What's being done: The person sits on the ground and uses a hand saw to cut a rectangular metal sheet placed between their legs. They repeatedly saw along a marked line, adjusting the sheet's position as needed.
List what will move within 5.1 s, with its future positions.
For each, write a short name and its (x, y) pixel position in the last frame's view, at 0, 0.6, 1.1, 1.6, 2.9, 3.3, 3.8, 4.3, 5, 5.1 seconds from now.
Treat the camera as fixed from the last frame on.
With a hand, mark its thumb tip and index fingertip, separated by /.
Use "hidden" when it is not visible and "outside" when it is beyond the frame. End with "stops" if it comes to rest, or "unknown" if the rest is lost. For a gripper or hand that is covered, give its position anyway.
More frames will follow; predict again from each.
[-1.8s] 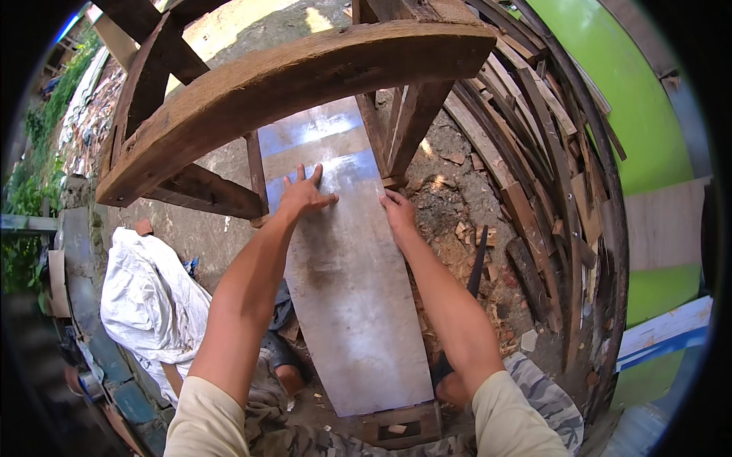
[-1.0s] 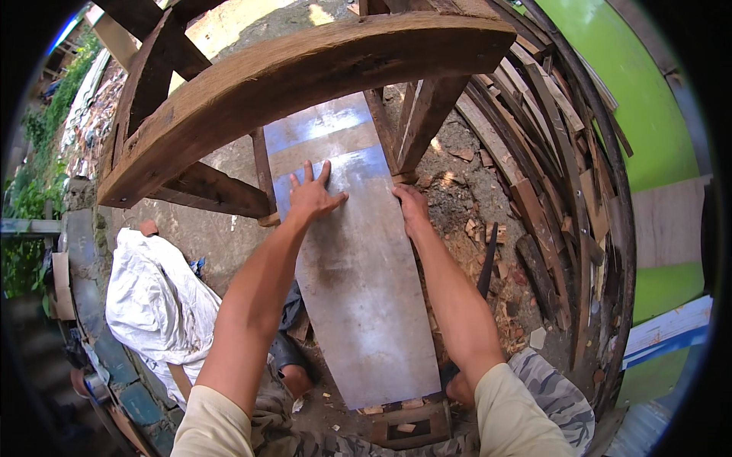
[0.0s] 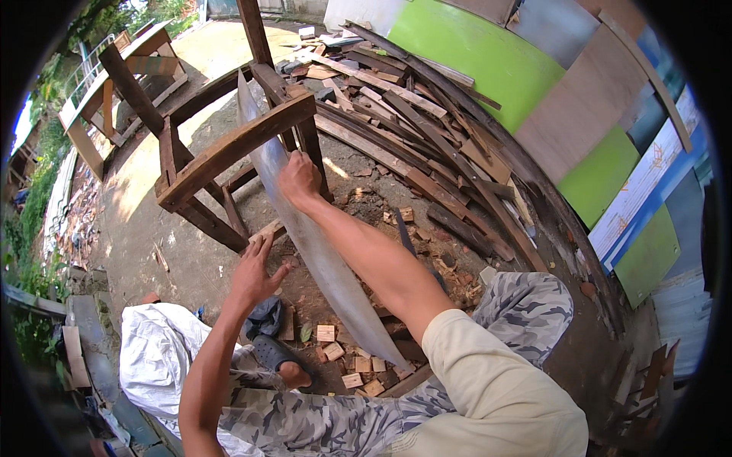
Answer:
thin grey rectangular sheet: (309, 238) (295, 234) (306, 223) (343, 200) (328, 309) (322, 302) (310, 267) (333, 255) (336, 254) (342, 250)
hand saw with wooden handle: (407, 242) (407, 242) (407, 242) (407, 242) (407, 242) (407, 242) (407, 242) (410, 266) (411, 256) (421, 246)
left hand: (289, 269)/(270, 230) (381, 306)/(347, 309) (415, 283)/(400, 294) (467, 211)/(457, 220) (322, 309)/(319, 299) (307, 290)/(303, 285) (294, 268)/(290, 262) (318, 269)/(314, 264) (318, 260)/(312, 256) (322, 256)/(316, 253)
right hand: (290, 164)/(293, 162) (277, 171)/(281, 169) (293, 156)/(296, 153) (277, 192)/(275, 188) (342, 299)/(335, 295) (328, 285)/(320, 281) (396, 193)/(401, 183) (407, 312)/(414, 300) (414, 278)/(417, 282) (430, 264)/(428, 272)

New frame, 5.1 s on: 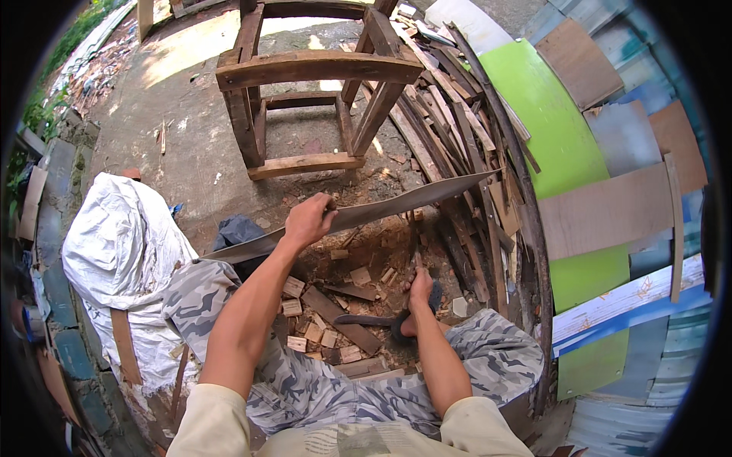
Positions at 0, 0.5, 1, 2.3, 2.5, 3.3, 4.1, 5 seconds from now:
hand saw with wooden handle: (416, 248) (466, 276) (364, 272) (357, 271) (361, 278) (362, 275) (358, 262) (356, 259)
right hand: (418, 268)/(412, 273) (498, 336)/(484, 342) (393, 324)/(388, 332) (379, 327)/(378, 337) (385, 342)/(383, 349) (382, 328)/(381, 336) (383, 318)/(380, 328) (368, 308)/(368, 316)

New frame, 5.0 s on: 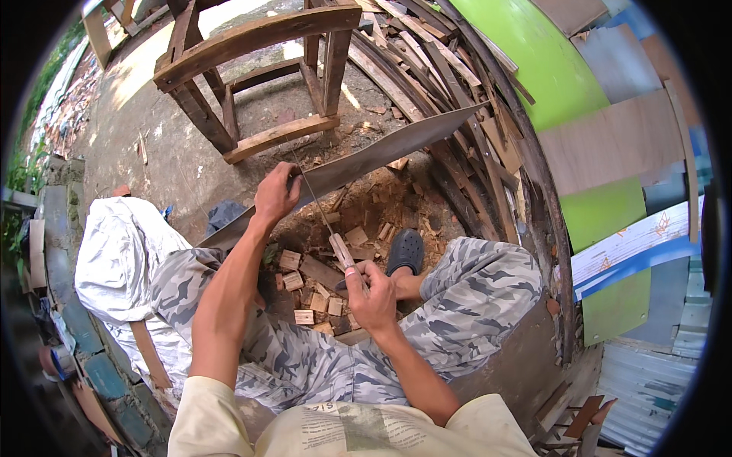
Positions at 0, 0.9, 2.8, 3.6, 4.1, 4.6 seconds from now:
hand saw with wooden handle: (326, 222) (328, 222) (341, 222) (337, 244) (322, 218) (321, 212)
right hand: (351, 273)/(355, 281) (352, 274)/(357, 283) (359, 289)/(370, 286) (357, 303)/(367, 303) (339, 278)/(348, 280) (333, 266)/(343, 269)

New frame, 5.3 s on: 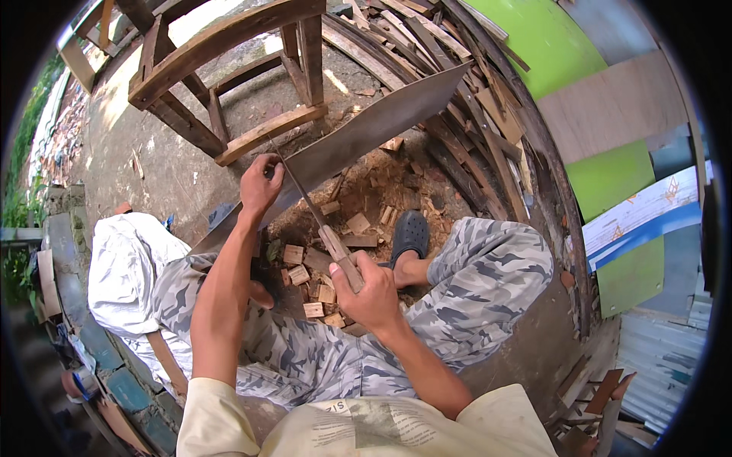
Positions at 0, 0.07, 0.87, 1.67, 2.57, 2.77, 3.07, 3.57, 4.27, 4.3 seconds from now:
hand saw with wooden handle: (316, 215) (313, 209) (329, 207) (330, 222) (326, 203) (323, 211) (313, 205) (319, 228) (300, 190) (301, 190)
left hand: (283, 167)/(279, 161) (280, 162)/(276, 156) (294, 171)/(288, 165) (297, 169)/(294, 163) (285, 159)/(281, 155) (287, 162)/(283, 158) (288, 163)/(284, 158) (282, 159)/(278, 154) stops
right hand: (337, 275)/(349, 277) (332, 264)/(345, 268) (359, 262)/(368, 264) (356, 277)/(366, 280) (356, 266)/(365, 271) (351, 265)/(361, 268) (336, 255)/(347, 259) (342, 282)/(352, 286) (315, 237)/(325, 242) (314, 238)/(326, 243)

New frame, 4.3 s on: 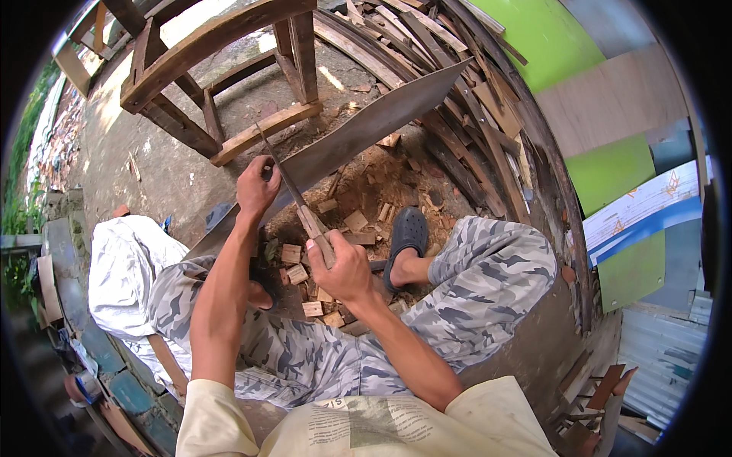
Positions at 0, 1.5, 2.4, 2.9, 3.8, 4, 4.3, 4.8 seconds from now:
hand saw with wooden handle: (297, 195) (320, 217) (300, 196) (311, 218) (310, 215) (296, 192) (304, 203) (331, 208)
right hand: (312, 244)/(324, 248) (349, 271)/(359, 278) (318, 241)/(330, 245) (334, 274)/(345, 280) (332, 267)/(345, 274) (313, 237)/(325, 246) (322, 255)/(337, 265) (359, 267)/(368, 273)

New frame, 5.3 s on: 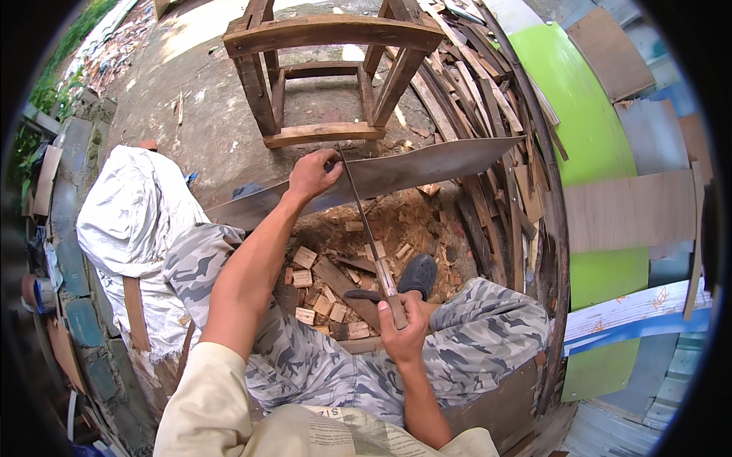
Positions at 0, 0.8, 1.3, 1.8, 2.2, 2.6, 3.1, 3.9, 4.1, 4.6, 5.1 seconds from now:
hand saw with wooden handle: (372, 239) (368, 250) (379, 259) (413, 267) (361, 197) (356, 191) (359, 211) (357, 199) (356, 197) (384, 238) (358, 205)
left hand: (340, 165)/(337, 159) (342, 167)/(340, 161) (344, 178)/(343, 171) (342, 174)/(339, 168) (345, 179)/(343, 173) (345, 177)/(343, 172) (341, 167)/(338, 163) stops
right hand: (383, 303)/(389, 306) (378, 313)/(384, 318) (394, 324)/(398, 328) (429, 346)/(428, 347) (374, 244)/(379, 254) (366, 230)/(370, 240) (368, 258)/(372, 265) (363, 242)/(368, 253) (361, 238)/(365, 251) (394, 302)/(396, 311) (366, 252)/(370, 262)

